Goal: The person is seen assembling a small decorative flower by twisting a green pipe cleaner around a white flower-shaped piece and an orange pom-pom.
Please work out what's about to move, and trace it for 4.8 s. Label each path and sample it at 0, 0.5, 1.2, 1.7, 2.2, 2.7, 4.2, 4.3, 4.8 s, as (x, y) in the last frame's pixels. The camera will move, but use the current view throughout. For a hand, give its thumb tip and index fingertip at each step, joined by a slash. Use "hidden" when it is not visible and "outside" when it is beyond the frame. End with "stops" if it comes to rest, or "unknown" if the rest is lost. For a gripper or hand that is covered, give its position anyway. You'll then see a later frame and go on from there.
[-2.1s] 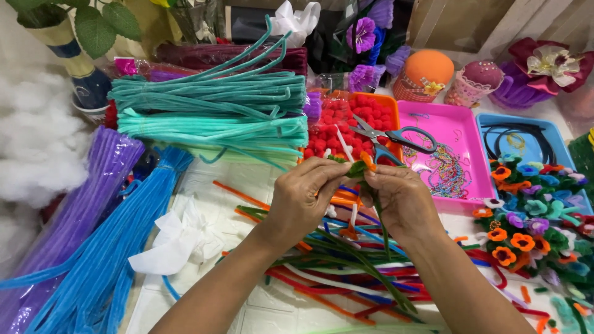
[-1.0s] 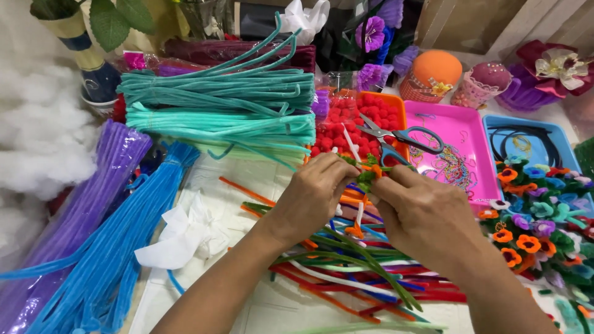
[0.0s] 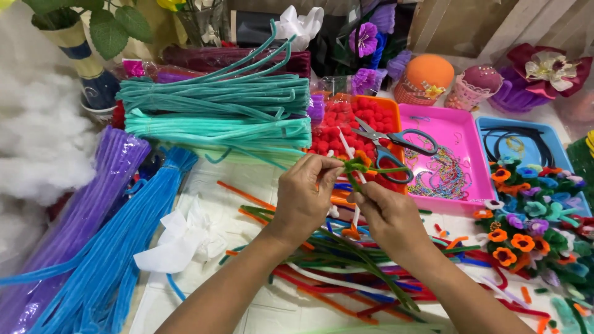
orange pipe-cleaner flower with green stem: (357, 164) (385, 201) (366, 169) (360, 177) (355, 174) (354, 174) (351, 171) stops
left hand: (341, 168)/(342, 167) (369, 199)/(368, 199) (357, 177)/(359, 167) (352, 185)/(358, 180) (363, 190)/(357, 185) (360, 184)/(364, 180) (358, 186)/(362, 181) (354, 183)/(361, 180) (362, 189)/(356, 185)
right hand: (355, 198)/(356, 209) (378, 183)/(376, 196) (362, 177)/(353, 175) (364, 191)/(363, 197) (367, 193)/(362, 203) (366, 193)/(355, 198) (353, 197)/(343, 211) stops

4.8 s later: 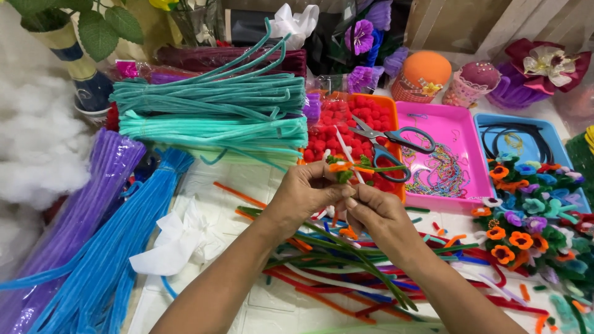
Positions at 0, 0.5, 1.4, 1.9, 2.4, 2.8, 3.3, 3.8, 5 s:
orange pipe-cleaner flower with green stem: (342, 173) (343, 169) (343, 174) (348, 172) (351, 173) (343, 173) (340, 175) (342, 168) (368, 195)
left hand: (357, 189)/(351, 185) (352, 184)/(356, 182) (352, 193)/(344, 188) (346, 186)/(346, 181) (353, 188)/(351, 184) (348, 189)/(347, 186) (356, 190)/(356, 183) (359, 192)/(352, 191) (361, 216)/(352, 210)
right hand: (347, 200)/(336, 212) (346, 199)/(340, 208) (343, 203)/(333, 210) (347, 200)/(338, 207) (348, 202)/(337, 210) (351, 202)/(342, 216) (351, 201)/(342, 212) (348, 202)/(340, 212) (374, 200)/(363, 211)

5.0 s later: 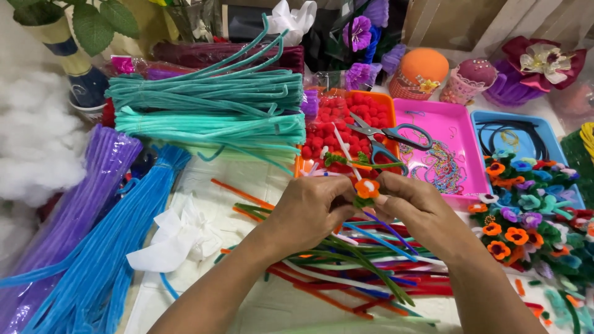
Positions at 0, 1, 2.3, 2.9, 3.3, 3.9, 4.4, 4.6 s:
orange pipe-cleaner flower with green stem: (367, 190) (365, 177) (356, 171) (348, 164) (333, 160) stops
left hand: (359, 211)/(351, 205) (362, 192)/(356, 188) (360, 191)/(354, 185) (354, 182)/(345, 184) (358, 177)/(357, 166) (346, 166)/(351, 170) (348, 168)/(348, 178) (349, 168)/(346, 180)
right hand: (372, 195)/(361, 206) (405, 169)/(382, 174) (388, 177)/(372, 169) (370, 173)/(354, 174) (354, 181)/(342, 189) (340, 191)/(330, 202) (339, 191)/(335, 205) (338, 194)/(335, 209)

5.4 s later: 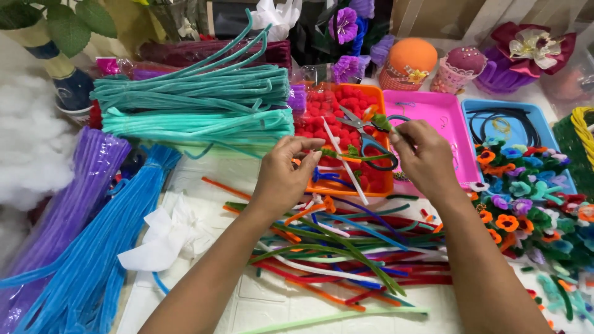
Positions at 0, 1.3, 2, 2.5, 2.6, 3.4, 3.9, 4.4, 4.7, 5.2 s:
orange pipe-cleaner flower with green stem: (379, 122) (373, 125) (336, 152) (326, 149) (326, 149) (326, 149) (326, 149) hidden hidden hidden
white pipe-cleaner flower with green stem: (329, 153) (325, 165) (314, 141) (356, 127) (351, 128) (319, 141) stops
pale lilac pipe-cleaner flower: hidden hidden hidden hidden hidden (299, 168) (299, 168) (310, 163) (315, 163) (334, 156)
left hand: (317, 153)/(322, 141) (318, 160)/(324, 157) (319, 160)/(329, 153) (323, 165)/(325, 157) (321, 164)/(324, 157) (293, 153)/(300, 150) (303, 172)/(294, 171) (300, 168)/(298, 165) (311, 168)/(311, 165) (338, 172)/(340, 143)
right hand: (392, 135)/(395, 134) (389, 146)/(387, 148) (353, 188)/(352, 193) (380, 157)/(385, 174) (376, 164)/(377, 179) (359, 157)/(358, 147) (367, 155)/(364, 150) (357, 164)/(351, 155) (330, 162)/(322, 153) (348, 163)/(337, 158)

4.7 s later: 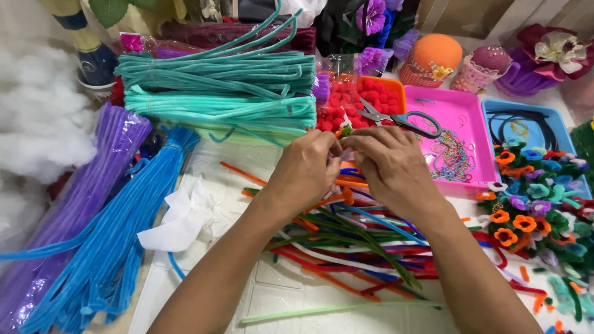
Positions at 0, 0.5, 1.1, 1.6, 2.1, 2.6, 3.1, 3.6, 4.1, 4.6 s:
pale lilac pipe-cleaner flower: (344, 154) (367, 147) (368, 151) (368, 146) (366, 151) (368, 144) (371, 149) (374, 177) (365, 152) (363, 151)
left hand: (336, 159)/(336, 156) (369, 164)/(371, 134) (369, 158)/(368, 149) (363, 146)/(362, 144) (360, 153)/(361, 151) (367, 149)/(365, 143) (375, 159)/(374, 149) (378, 184)/(378, 173) (366, 156)/(362, 155) (363, 157)/(360, 154)
right hand: (356, 154)/(349, 144) (374, 156)/(363, 150) (374, 156)/(365, 148) (393, 153)/(376, 144) (380, 160)/(369, 155) (392, 151)/(381, 137) (378, 162)/(360, 160) (377, 183)/(367, 188) (391, 155)/(379, 150) (378, 159)/(367, 158)

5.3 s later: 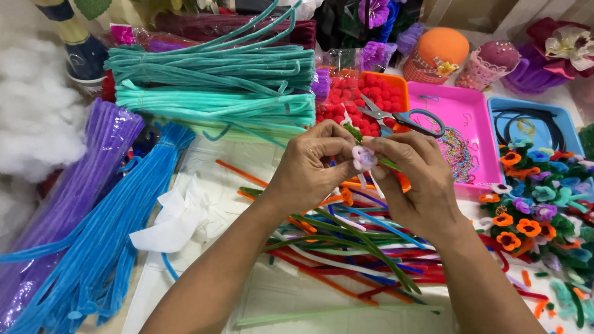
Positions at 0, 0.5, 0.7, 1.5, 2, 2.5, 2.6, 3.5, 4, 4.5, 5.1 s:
pale lilac pipe-cleaner flower: (364, 158) (358, 147) (362, 150) (342, 134) (306, 162) (300, 176) (305, 177) (368, 180) (343, 127) (359, 149) (357, 132)
olive green pipe cleaner: (377, 251) (377, 251) (377, 251) (377, 251) (355, 232) (363, 222) (365, 219) (387, 193) (383, 157) (374, 161) (380, 142)
left hand: (369, 162)/(362, 165) (368, 157)/(364, 159) (367, 161)/(367, 164) (351, 149)/(350, 149) (314, 172)/(318, 166) (302, 183)/(307, 185) (308, 187)/(309, 189) (371, 185)/(366, 191) (350, 138)/(349, 147) (364, 159)/(367, 163) (353, 141)/(363, 141)
right hand: (378, 161)/(369, 141) (367, 170)/(350, 163) (369, 174)/(359, 167) (425, 160)/(404, 155) (349, 226)/(355, 222) (404, 239)/(389, 225) (415, 234)/(407, 227) (383, 202)/(374, 166) (410, 163)/(401, 158) (399, 158)/(387, 165) (397, 147)/(397, 149)

